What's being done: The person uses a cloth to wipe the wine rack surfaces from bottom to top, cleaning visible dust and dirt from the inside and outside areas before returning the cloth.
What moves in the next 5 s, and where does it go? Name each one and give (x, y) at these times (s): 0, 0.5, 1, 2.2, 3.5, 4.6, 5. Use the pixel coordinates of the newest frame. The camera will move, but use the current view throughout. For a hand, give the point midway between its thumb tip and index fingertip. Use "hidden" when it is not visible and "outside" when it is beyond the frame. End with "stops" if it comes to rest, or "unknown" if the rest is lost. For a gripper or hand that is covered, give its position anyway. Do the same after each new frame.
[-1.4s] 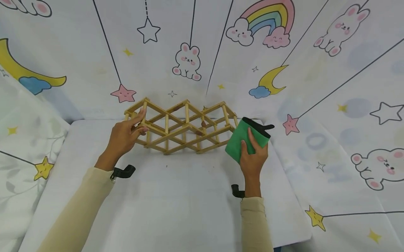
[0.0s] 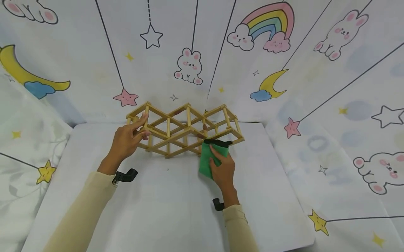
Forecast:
green cloth with black trim: (213, 158) (209, 156) (194, 165) (199, 156) (177, 157) (161, 156) (141, 164)
left hand: (149, 123) (149, 123) (149, 123) (149, 123) (144, 115) (152, 117) (153, 117)
right hand: (215, 149) (211, 146) (193, 154) (196, 147) (173, 148) (158, 151) (140, 155)

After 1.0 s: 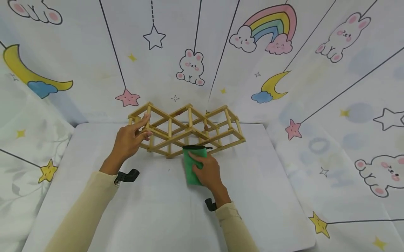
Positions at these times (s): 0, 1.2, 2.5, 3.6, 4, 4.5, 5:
green cloth with black trim: (196, 165) (200, 156) (178, 158) (163, 156) (143, 164) (140, 169) (146, 166)
left hand: (151, 124) (151, 123) (146, 115) (154, 117) stops
right hand: (194, 155) (198, 147) (175, 148) (160, 151) (142, 155) (134, 162) (144, 162)

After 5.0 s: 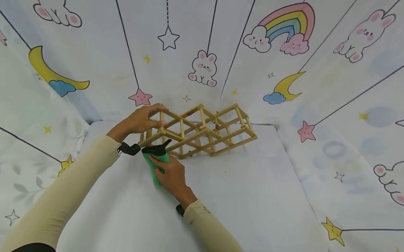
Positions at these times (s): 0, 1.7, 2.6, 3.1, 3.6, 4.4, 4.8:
green cloth with black trim: (157, 165) hidden (196, 165) (215, 157) (206, 168) (232, 156) (236, 158)

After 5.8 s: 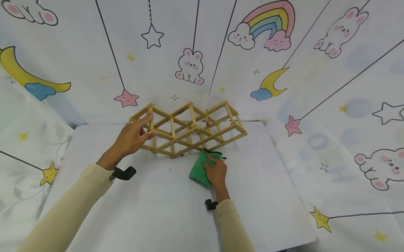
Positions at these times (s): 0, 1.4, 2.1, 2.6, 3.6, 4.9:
green cloth with black trim: (205, 168) (200, 159) (185, 167) (173, 172) (183, 165) (214, 117)
right hand: (210, 158) (204, 151) unknown

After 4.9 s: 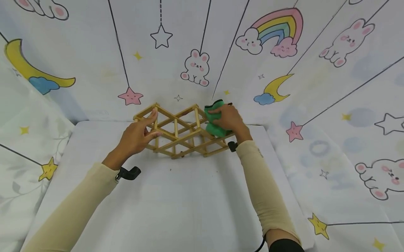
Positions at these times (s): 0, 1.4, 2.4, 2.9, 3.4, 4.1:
green cloth with black trim: (218, 119) (212, 116) (220, 104) (234, 102) (244, 123) (246, 118)
wooden lattice wine rack: (193, 131) (194, 132) (193, 131) (192, 133) (190, 138) (190, 139)
left hand: (159, 123) (160, 124) (159, 123) (157, 123) (152, 127) (151, 127)
right hand: (212, 113) (207, 107) (216, 99) (232, 97) (242, 117) (243, 114)

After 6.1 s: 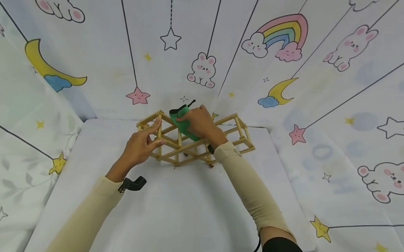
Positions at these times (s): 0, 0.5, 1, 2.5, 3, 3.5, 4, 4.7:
green cloth with black trim: (185, 122) (185, 115) (186, 107) (181, 126) (179, 113) (138, 105) (144, 107) (173, 102)

